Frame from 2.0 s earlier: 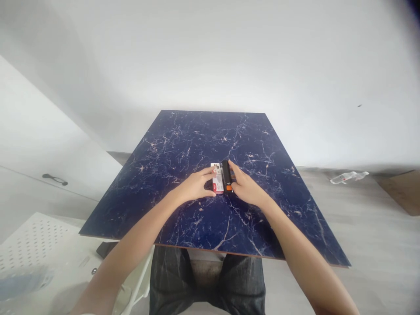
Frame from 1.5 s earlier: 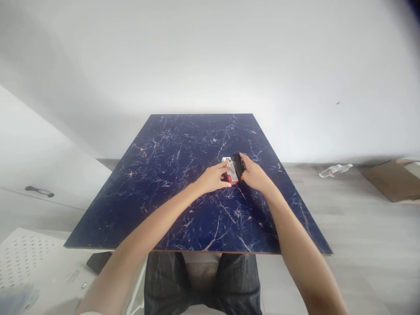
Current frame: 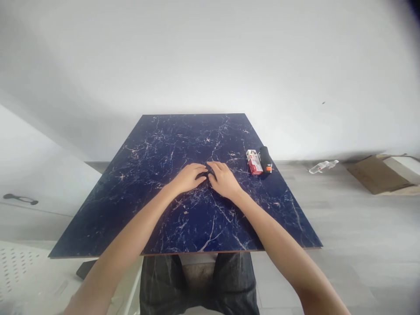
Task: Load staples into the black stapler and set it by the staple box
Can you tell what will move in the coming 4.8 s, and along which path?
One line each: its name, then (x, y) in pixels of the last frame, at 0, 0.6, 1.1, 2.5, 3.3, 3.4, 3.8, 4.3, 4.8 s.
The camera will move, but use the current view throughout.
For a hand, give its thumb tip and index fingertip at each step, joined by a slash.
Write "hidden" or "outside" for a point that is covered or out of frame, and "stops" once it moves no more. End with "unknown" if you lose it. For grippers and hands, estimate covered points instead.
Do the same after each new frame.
left hand: (206, 177)/(209, 170) (192, 181)/(198, 175) (192, 184)/(198, 178) stops
right hand: (212, 173)/(206, 162) (195, 179)/(191, 172) (196, 181)/(190, 173) (196, 181)/(191, 173) (196, 181)/(192, 172) (196, 181)/(192, 173) (201, 173)/(199, 158) (249, 155)/(266, 142) (248, 158)/(265, 144)

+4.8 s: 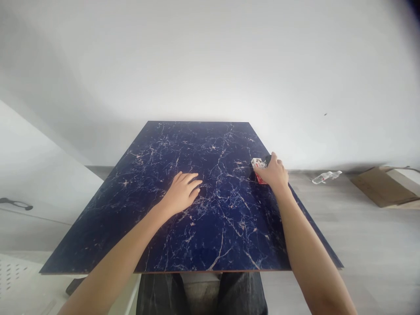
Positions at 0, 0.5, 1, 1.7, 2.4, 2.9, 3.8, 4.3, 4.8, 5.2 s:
black stapler with orange button: (270, 164) (247, 165) (240, 165) (201, 170) (147, 174) stops
white box with black picture: (257, 163) (238, 164) (229, 164) (194, 167) (141, 170) (137, 169) stops
red and white staple box: (260, 173) (241, 176) (234, 175) (195, 180) (136, 184) (133, 184) (133, 184) (127, 182) (124, 180) (124, 180)
red and white staple box: (261, 181) (243, 183) (236, 182) (195, 189) (136, 192) hidden hidden hidden hidden hidden
left hand: (199, 188)/(203, 183) (195, 186)/(199, 180) (191, 184)/(194, 177) (169, 170)/(171, 163) (132, 170)/(140, 164) (140, 193)/(147, 175) (129, 181)/(134, 174) (139, 186)/(143, 179) (134, 185)/(139, 178) (134, 185)/(139, 178)
right hand: (256, 167)/(273, 153) (239, 169)/(251, 152) (238, 162)/(245, 154) (202, 164)/(205, 154) (145, 165)/(153, 160) (154, 170)/(151, 162) (154, 173)/(148, 165) (155, 168)/(147, 167) (163, 166)/(160, 166) (163, 168)/(161, 168)

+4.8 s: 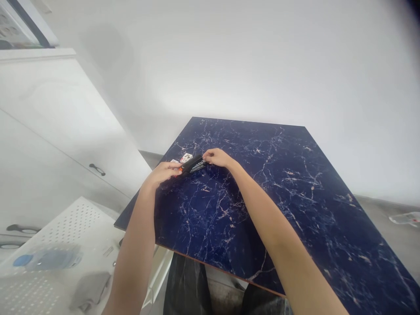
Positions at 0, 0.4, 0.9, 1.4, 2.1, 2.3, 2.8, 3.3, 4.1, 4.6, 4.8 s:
left hand: (181, 172)/(184, 166) (182, 172)/(184, 167) (182, 172)/(185, 167) (188, 173)/(184, 170) (246, 190)/(245, 177) (248, 192)/(246, 179) (244, 195)/(244, 180) (243, 196)/(244, 180) (241, 197)/(243, 183) (236, 191)/(238, 184) (210, 160)/(212, 156)
right hand: (206, 160)/(203, 159) (206, 161)/(204, 161) (211, 159)/(207, 160) (208, 161)/(208, 159) (244, 192)/(240, 177) (243, 195)/(241, 179) (242, 196)/(241, 181) (242, 196)/(241, 181) stops

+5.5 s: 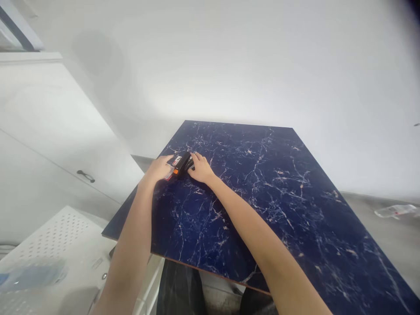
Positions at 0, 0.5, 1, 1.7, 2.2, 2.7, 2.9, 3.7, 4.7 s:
black stapler with orange button: (182, 164) (191, 170) (193, 170) (195, 170) (197, 169) (213, 180) (220, 187) (223, 186) (219, 184)
white box with black picture: (177, 160) (186, 164) (187, 164) (187, 164) (199, 167) (214, 171) (221, 177) stops
red and white staple box: (168, 173) (176, 178) (169, 179) (186, 191) (194, 194) (206, 198) (213, 205) (222, 206) (222, 206)
red and white staple box: hidden hidden (178, 179) (182, 178) (184, 179) (187, 181) (188, 182) (211, 171) (211, 171)
silver strip of staples: (200, 172) (200, 172) (200, 172) (200, 172) (200, 172) (215, 192) (227, 201) (230, 199) (234, 206)
left hand: (171, 164)/(176, 157) (181, 172)/(186, 164) (173, 179)/(172, 173) (179, 175)/(179, 166) unknown
right hand: (190, 169)/(191, 154) (202, 170)/(199, 165) (205, 171)/(202, 165) (210, 171)/(203, 157) (203, 167)/(195, 159) (228, 180)/(220, 177) (243, 191)/(234, 183) (247, 191)/(243, 177) (239, 207)/(234, 208)

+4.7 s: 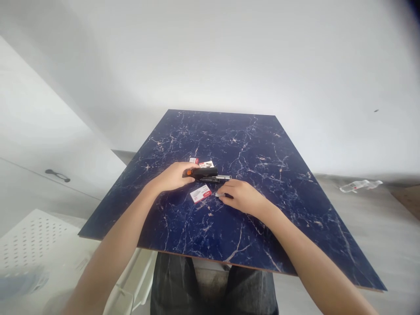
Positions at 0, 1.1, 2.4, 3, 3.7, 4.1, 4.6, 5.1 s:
black stapler with orange button: (202, 174) (206, 177) (207, 176) (222, 176) stops
white box with black picture: (206, 164) (206, 164) (206, 164) (206, 164) (206, 164) (206, 164) (206, 164) (217, 166)
red and white staple box: (201, 193) (201, 193) (201, 193) (201, 193) (204, 202) (203, 184) (206, 187) (211, 184)
red and white staple box: (194, 161) (194, 161) (194, 161) (192, 165) (203, 194) (202, 179) (207, 183) (212, 178)
silver strip of staples: (217, 194) (225, 182) hidden hidden hidden hidden hidden hidden
left hand: (194, 179)/(201, 168) (198, 182)/(206, 172) (200, 183)/(206, 169) (195, 173)/(198, 161) (198, 208)/(212, 193) (200, 187)/(202, 184) (208, 194)/(212, 185) (210, 193)/(219, 165)
right hand: (222, 195)/(218, 196) (231, 183)/(228, 186) (225, 190)/(227, 163) (219, 187)/(225, 164) (220, 192)/(224, 165) (220, 192)/(224, 164) (222, 193)/(223, 164) (224, 194)/(223, 164)

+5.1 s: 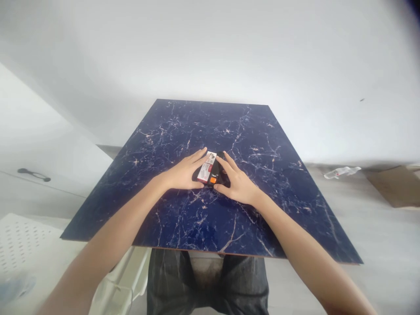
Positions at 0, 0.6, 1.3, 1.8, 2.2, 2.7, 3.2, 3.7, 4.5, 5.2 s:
black stapler with orange button: (216, 171) (215, 171) (216, 170) (230, 164) (266, 151) (301, 149) (300, 155) stops
white box with black picture: (210, 158) (208, 160) (207, 159) (218, 154) (252, 145) (282, 146) (280, 149) stops
red and white staple box: (203, 177) (204, 181) (204, 184) hidden hidden hidden (287, 166) stops
red and white staple box: (205, 171) (205, 175) (205, 177) (220, 170) (257, 160) (271, 160) (287, 160) stops
left hand: (203, 186)/(212, 157) (204, 186)/(213, 164) (206, 187)/(212, 164) (224, 179)/(221, 158) (261, 166)/(257, 149) (294, 168)/(290, 150) (238, 167)/(237, 152) (216, 190)/(216, 169) stops
right hand: (217, 187)/(216, 156) (217, 188)/(217, 155) (218, 187)/(216, 156) (232, 178)/(227, 151) (263, 162)/(266, 143) (293, 158)/(302, 147) (251, 161)/(245, 146) (209, 199)/(205, 171) (209, 196)/(206, 171) (209, 195)/(206, 172)

